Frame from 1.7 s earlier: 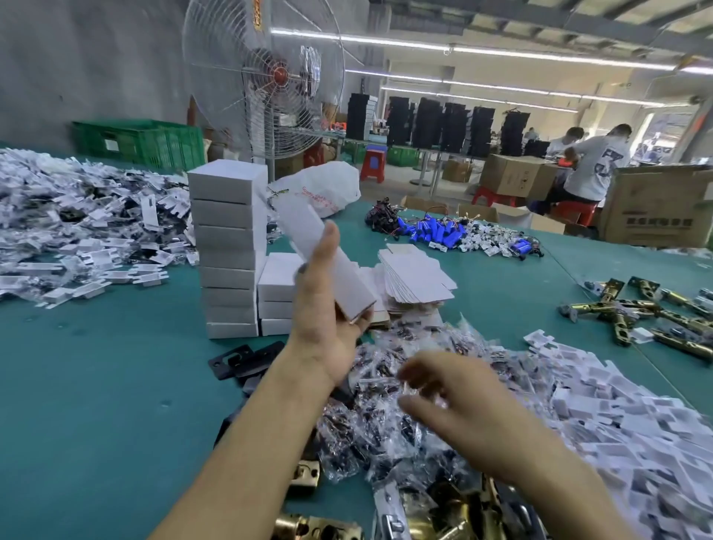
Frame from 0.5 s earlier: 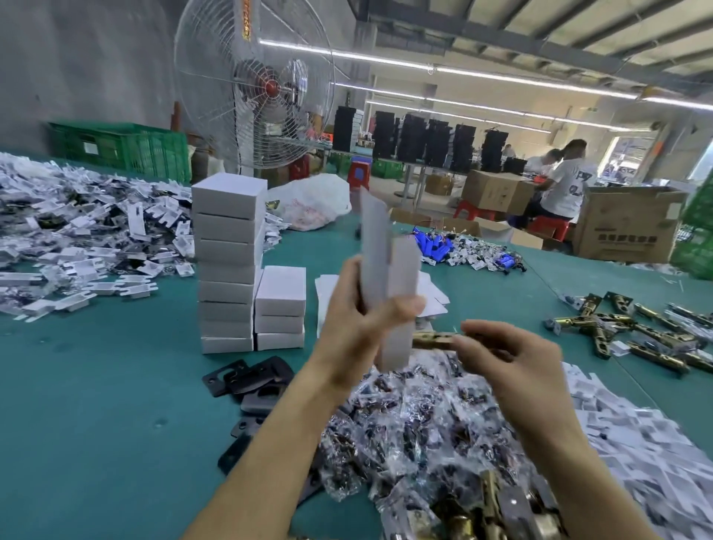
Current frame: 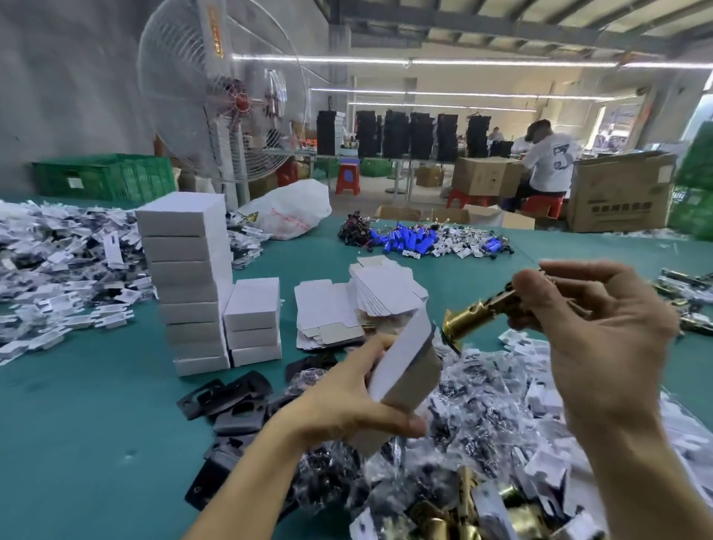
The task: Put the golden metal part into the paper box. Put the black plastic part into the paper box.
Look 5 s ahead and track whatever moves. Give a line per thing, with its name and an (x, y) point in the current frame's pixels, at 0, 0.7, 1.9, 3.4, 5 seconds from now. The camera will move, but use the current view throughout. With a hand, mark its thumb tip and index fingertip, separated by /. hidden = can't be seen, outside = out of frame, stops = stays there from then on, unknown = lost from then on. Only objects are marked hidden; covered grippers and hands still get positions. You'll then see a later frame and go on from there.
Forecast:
white paper box: (399, 384) (415, 390) (369, 336) (387, 342) hidden
left hand: (427, 427)/(421, 343) (439, 441)/(433, 340) (408, 368)/(400, 317) (417, 391)/(398, 324) unknown
right hand: (527, 277)/(546, 263) (425, 367)/(426, 358) (533, 400)/(528, 393) (425, 294)/(400, 275) (264, 351)/(261, 348)

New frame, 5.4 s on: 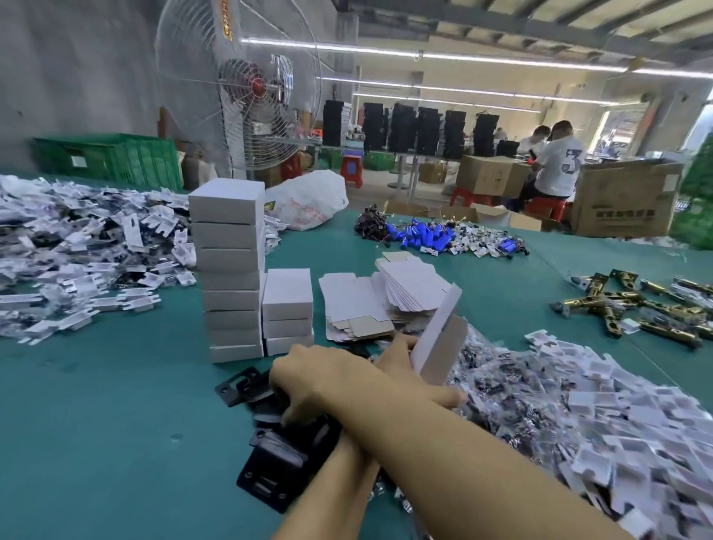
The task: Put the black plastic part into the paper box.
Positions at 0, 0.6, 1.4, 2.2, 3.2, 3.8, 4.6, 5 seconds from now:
white paper box: hidden (420, 338) (452, 333) (465, 344) (458, 340) (444, 323) (401, 287) (427, 307)
black plastic plate: hidden (424, 300) (536, 277) (479, 297) (461, 299) hidden hidden hidden
right hand: (289, 411)/(286, 387) (444, 289)/(419, 282) (536, 271)/(543, 267) (487, 297)/(468, 295) (446, 300)/(435, 302) (494, 270)/(485, 266) (491, 395)/(466, 373) (477, 278)/(477, 259)

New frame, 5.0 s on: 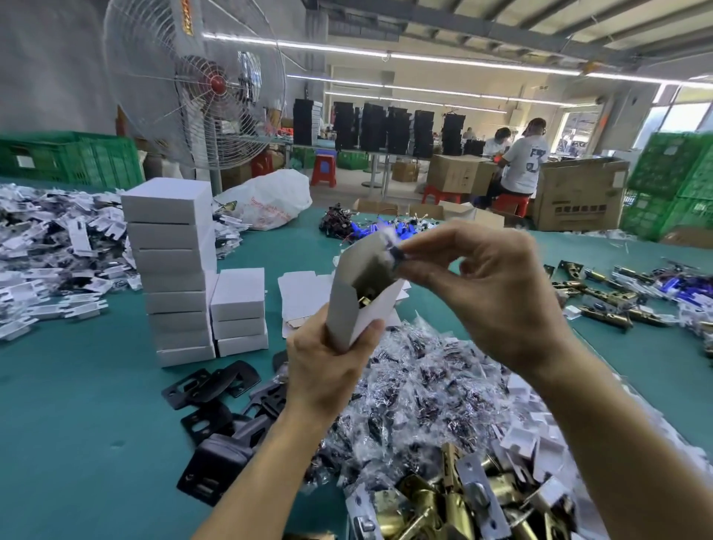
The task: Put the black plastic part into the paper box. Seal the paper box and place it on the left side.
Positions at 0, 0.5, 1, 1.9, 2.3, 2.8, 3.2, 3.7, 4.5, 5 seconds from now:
white paper box: (363, 301) (375, 312) (393, 333) (407, 383) (414, 386) stops
small clear bag of screws: (389, 252) (385, 294) hidden hidden hidden hidden hidden hidden hidden hidden
left hand: (384, 323)/(366, 317) (392, 334)/(375, 341) (402, 349)/(397, 328) (410, 350)/(376, 295) (409, 357)/(409, 357) (407, 360)/(387, 341) (401, 342)/(397, 329) (414, 363)/(401, 340) (415, 366)/(394, 347) (410, 359)/(400, 343)
right hand: (397, 270)/(395, 252) (397, 278)/(375, 280) (424, 314)/(392, 288) (430, 358)/(422, 347) (432, 352)/(426, 340) (436, 348)/(427, 340) (429, 349)/(435, 340) (443, 370)/(434, 347) (440, 355)/(429, 344) (434, 357)/(419, 347)

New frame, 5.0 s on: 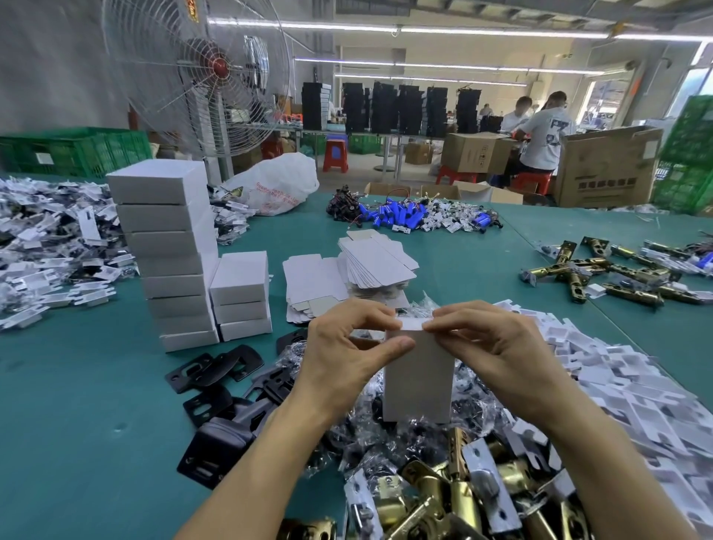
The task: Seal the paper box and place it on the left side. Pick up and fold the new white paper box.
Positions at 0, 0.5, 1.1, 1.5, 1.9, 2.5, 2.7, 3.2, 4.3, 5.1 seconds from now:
white paper box: (418, 373) (419, 360) (391, 305) (275, 252) (239, 263) stops
white paper box: (315, 282) (315, 282) (315, 282) (315, 282) (315, 282) (315, 282) (315, 282) (316, 276) (398, 315) (354, 307)
left hand: (412, 340)/(401, 323) (419, 333)/(407, 297) (365, 291)/(358, 299) (275, 250)/(278, 279) (246, 257)/(262, 284) (249, 258)/(259, 275) (254, 268)/(251, 282) (345, 310)/(329, 294) (410, 279)/(376, 277) (385, 265)/(352, 288)
right hand: (438, 338)/(422, 327) (439, 338)/(433, 309) (420, 310)/(434, 290) (391, 338)/(386, 315) (396, 341)/(386, 324) (405, 335)/(393, 321) (406, 337)/(396, 324) (409, 344)/(403, 331) (422, 349)/(405, 325) (410, 355)/(371, 300)

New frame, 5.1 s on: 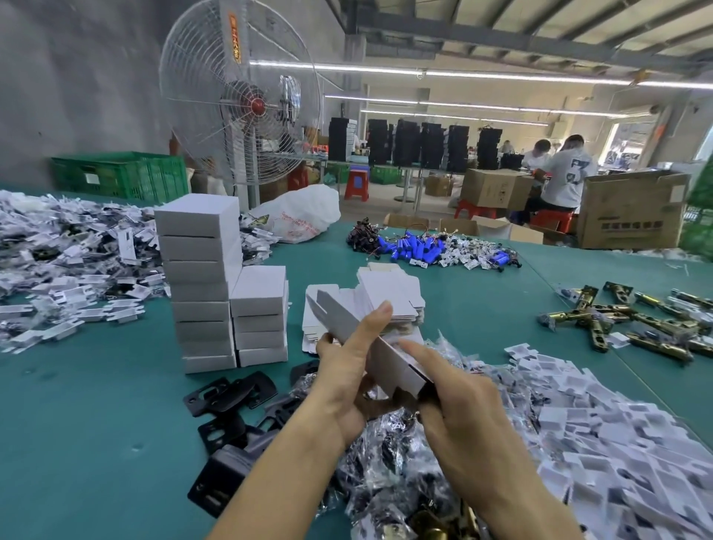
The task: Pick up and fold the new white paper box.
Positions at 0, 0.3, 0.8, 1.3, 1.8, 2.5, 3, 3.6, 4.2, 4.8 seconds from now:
white paper box: (371, 347) (367, 349) (409, 382) (417, 397) (414, 376) (413, 387) (414, 403) (417, 404) (414, 354) (419, 355)
left hand: (403, 307)/(368, 324) (401, 318)/(378, 318) (416, 345)/(415, 331) (409, 352)/(419, 337) (449, 365)/(403, 311) (433, 359)/(409, 320) (407, 339)/(396, 357) (438, 362)/(401, 327) (440, 386)/(398, 300) (456, 384)/(404, 300)
right hand: (423, 398)/(387, 340) (413, 412)/(379, 335) (422, 364)/(431, 304) (439, 372)/(427, 323) (448, 353)/(438, 298) (442, 377)/(434, 347) (432, 386)/(436, 371) (448, 359)/(448, 334) (443, 341)/(421, 327) (449, 344)/(442, 328)

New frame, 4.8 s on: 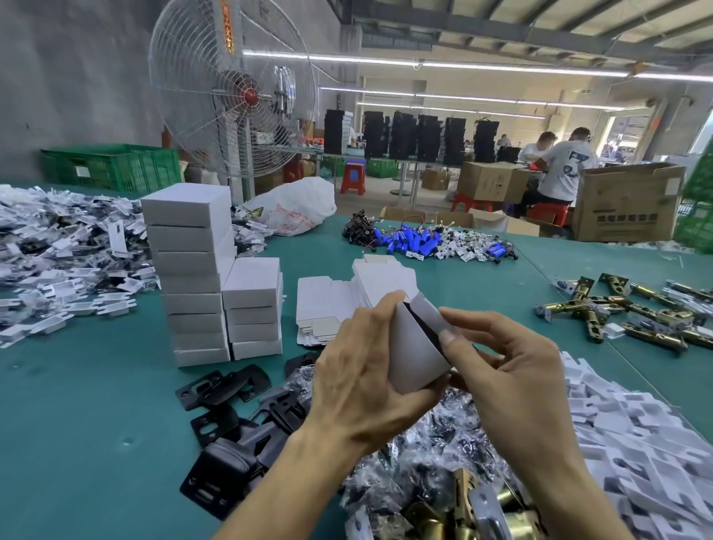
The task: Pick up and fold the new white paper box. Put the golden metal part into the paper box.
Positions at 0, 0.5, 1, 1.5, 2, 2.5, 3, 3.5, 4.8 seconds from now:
white paper box: (414, 345) (408, 338) (404, 338) (407, 350) (411, 302) (371, 319) (368, 308) (346, 291) (400, 363)
golden metal latch: hidden hidden hidden hidden hidden hidden hidden (403, 440) (505, 308)
left hand: (452, 375)/(400, 290) (445, 366)/(387, 279) (450, 365)/(381, 273) (447, 366)/(403, 307) (376, 292)/(404, 336) (372, 297)/(433, 321) (409, 334)/(357, 298) (388, 310)/(337, 294) (434, 412)/(415, 328)
right hand: (445, 334)/(438, 317) (430, 349)/(412, 305) (431, 369)/(414, 335) (416, 355)/(412, 331) (434, 346)/(455, 293) (405, 382)/(404, 352) (404, 506)/(398, 477) (425, 397)/(423, 404) (486, 318)/(517, 298)

